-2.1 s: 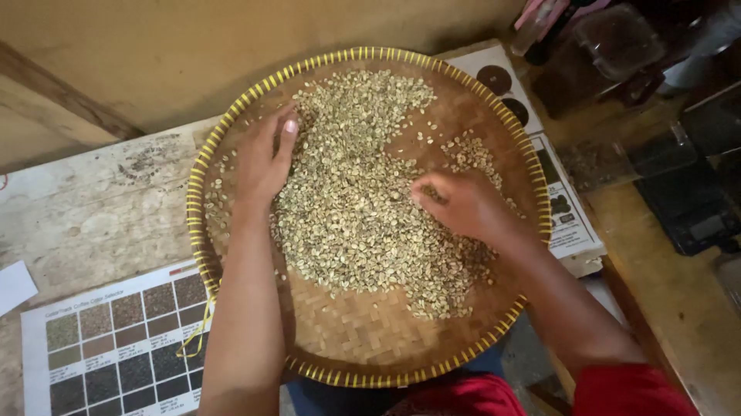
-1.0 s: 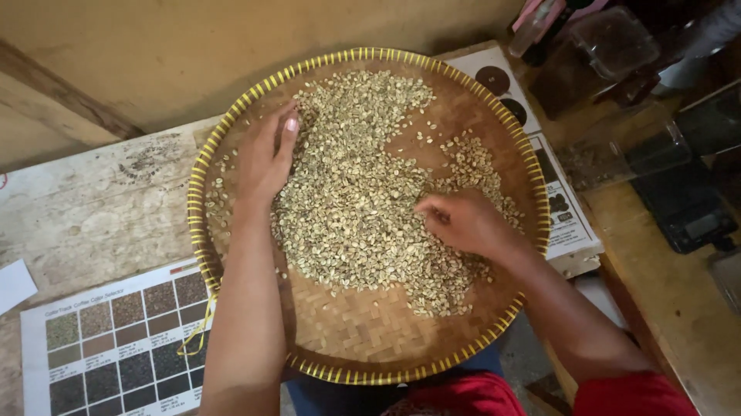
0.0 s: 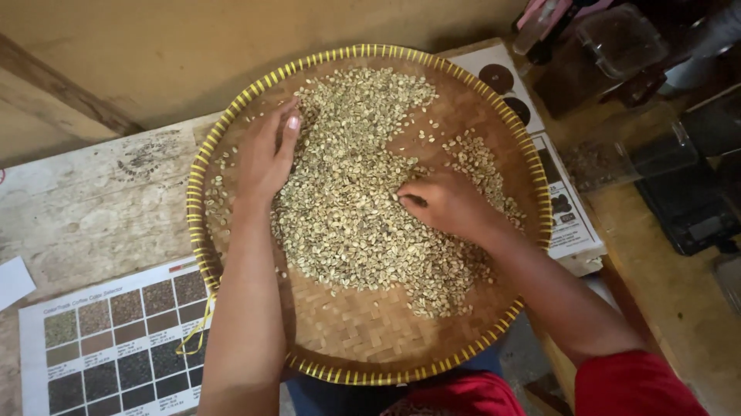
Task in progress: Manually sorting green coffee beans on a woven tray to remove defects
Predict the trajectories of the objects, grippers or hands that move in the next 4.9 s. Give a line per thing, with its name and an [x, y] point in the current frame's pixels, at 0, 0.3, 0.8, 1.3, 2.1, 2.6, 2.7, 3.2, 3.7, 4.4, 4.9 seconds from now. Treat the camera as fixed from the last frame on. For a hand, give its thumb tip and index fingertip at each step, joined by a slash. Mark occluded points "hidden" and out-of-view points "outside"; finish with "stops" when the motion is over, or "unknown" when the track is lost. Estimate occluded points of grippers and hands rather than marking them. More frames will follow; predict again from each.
pile of green coffee beans: [366, 200] [366, 200] [366, 200] [375, 202] [373, 200] [373, 200] [373, 200] [373, 200] [373, 200] [378, 194] [376, 186]
left hand: [293, 119]/[294, 98] [296, 122]/[296, 100] [296, 121]/[298, 99] [296, 123]/[299, 101] [292, 128]/[295, 106] [289, 122]/[288, 101] [289, 120]/[289, 98] [291, 124]/[293, 102] [293, 118]/[295, 102] [282, 112]/[289, 95] [254, 111]/[255, 92]
right hand: [404, 204]/[398, 200] [412, 196]/[406, 196] [435, 177]/[430, 183] [470, 172]/[458, 186] [517, 158]/[508, 142] [425, 151]/[430, 146] [420, 142]/[427, 137] [412, 145]/[415, 144] [622, 108]/[616, 94] [371, 357]/[336, 331] [368, 237]/[359, 196]

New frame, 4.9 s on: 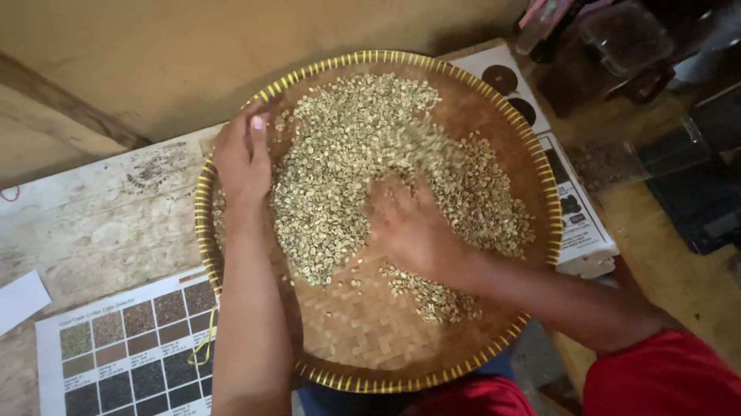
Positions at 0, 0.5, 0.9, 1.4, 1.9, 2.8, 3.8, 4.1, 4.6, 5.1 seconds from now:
pile of green coffee beans: [382, 191] [394, 178] [397, 177] [386, 190] [413, 196] [413, 195] [421, 179] stops
left hand: [259, 121]/[259, 102] [242, 119]/[242, 102] [263, 124]/[257, 102] [328, 141]/[307, 119] [419, 193]/[424, 174] [413, 179]/[414, 152] [210, 124]/[233, 110] [203, 125]/[228, 107] [209, 122]/[232, 105] [210, 122]/[233, 106]
right hand: [375, 243]/[365, 202] [276, 252]/[261, 224] [312, 181]/[319, 145] [400, 147]/[395, 139] [440, 123]/[437, 118] [435, 121]/[436, 118] [285, 171]/[290, 169] [296, 171]/[292, 166] [272, 161]/[272, 164] [278, 162]/[269, 142]

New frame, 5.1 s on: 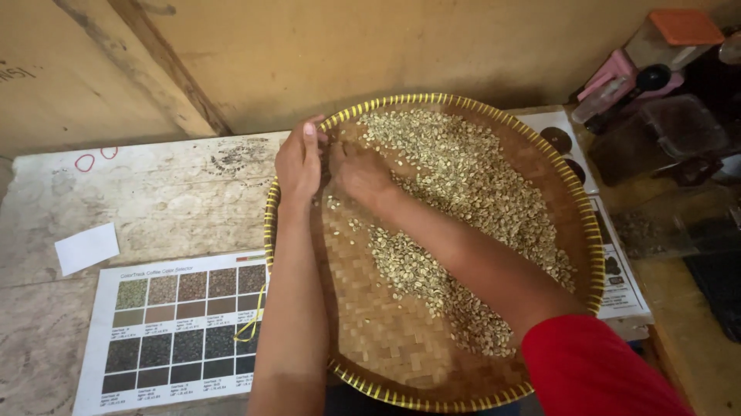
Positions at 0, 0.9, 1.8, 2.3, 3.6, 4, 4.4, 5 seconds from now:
round woven bamboo tray with yellow rim: [433, 252] [415, 247] [422, 251] [422, 250] [424, 253] stops
pile of green coffee beans: [467, 216] [467, 230] [469, 216] [463, 217] [449, 224] [445, 229] [453, 233] [450, 234]
left hand: [305, 127]/[323, 118] [309, 128]/[324, 124] [304, 130]/[320, 121] [303, 126]/[322, 119] [347, 141]/[346, 134] [424, 176]/[413, 156] [447, 189]/[460, 183] [451, 185]/[446, 173]
right hand: [344, 173]/[339, 155] [712, 177]/[705, 179] [411, 344]/[391, 323] [397, 267]/[398, 244] [435, 214]/[420, 201] [461, 185]/[454, 179] [485, 170]/[481, 165] [480, 175]/[475, 169]

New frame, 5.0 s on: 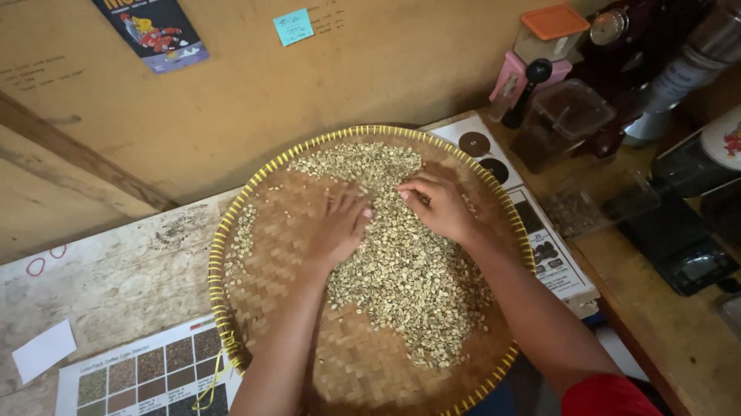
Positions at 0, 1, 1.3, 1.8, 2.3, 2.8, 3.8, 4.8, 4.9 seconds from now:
pile of green coffee beans: [402, 253] [397, 253] [396, 253] [405, 259] [395, 255] [407, 259] [413, 237] [407, 243] [403, 242]
left hand: [374, 211]/[375, 199] [312, 193]/[294, 174] [345, 199]/[333, 183] [393, 247]/[409, 227] [312, 201]/[299, 184] [375, 242]/[392, 205] [308, 202]/[315, 188] [356, 214]/[353, 201] [364, 221]/[372, 204]
right hand: [403, 195]/[398, 191] [406, 193]/[400, 190] [406, 195]/[400, 191] [404, 193]/[399, 190] [404, 193]/[398, 191] [403, 194]/[398, 192] [338, 340]/[313, 325] [351, 271]/[346, 263] [363, 265]/[350, 258]

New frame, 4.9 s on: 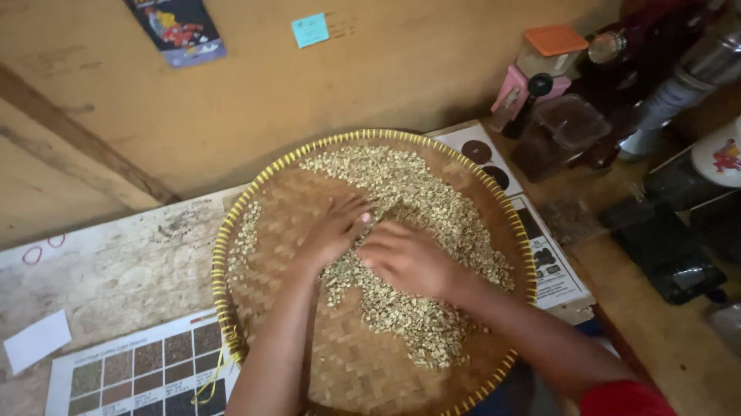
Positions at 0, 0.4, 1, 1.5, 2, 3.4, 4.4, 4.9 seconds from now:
pile of green coffee beans: [409, 243] [396, 247] [391, 252] [392, 247] stops
left hand: [370, 221]/[378, 206] [345, 196]/[353, 187] [317, 189]/[324, 177] [311, 189]/[320, 180] stops
right hand: [369, 263]/[356, 256] [396, 230]/[396, 202] [383, 195]/[390, 170] [350, 234]/[345, 212] [361, 340]/[341, 302] [425, 319]/[402, 300] [394, 265]/[392, 235] [381, 275]/[376, 267]

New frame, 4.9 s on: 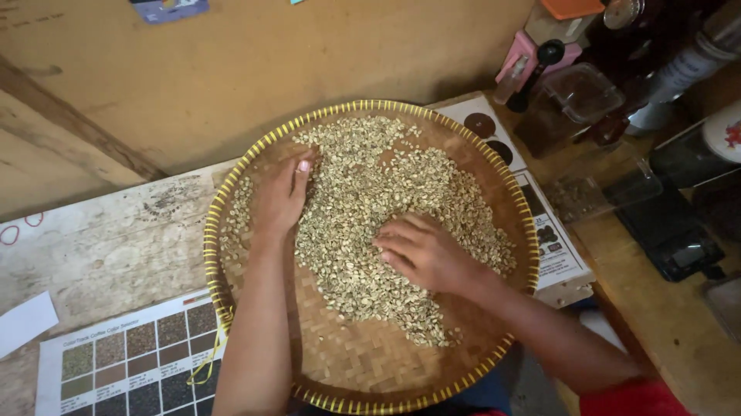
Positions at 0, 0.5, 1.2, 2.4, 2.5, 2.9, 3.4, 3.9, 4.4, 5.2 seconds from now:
left hand: [304, 164]/[310, 153] [303, 163]/[308, 153] [197, 164]/[211, 143] [179, 163]/[208, 149] [183, 164]/[207, 151] [210, 160]/[231, 148] [264, 158]/[273, 154] [397, 216]/[401, 194] [369, 215]/[375, 195] [354, 190]/[353, 182]
right hand: [381, 254]/[376, 246] [356, 195]/[357, 193] [266, 212]/[255, 183] [269, 320]/[264, 305] [264, 291]/[257, 278] [259, 217]/[253, 195] [351, 212]/[354, 199] [395, 186]/[387, 176] [398, 192]/[394, 187] [399, 191]/[396, 184]

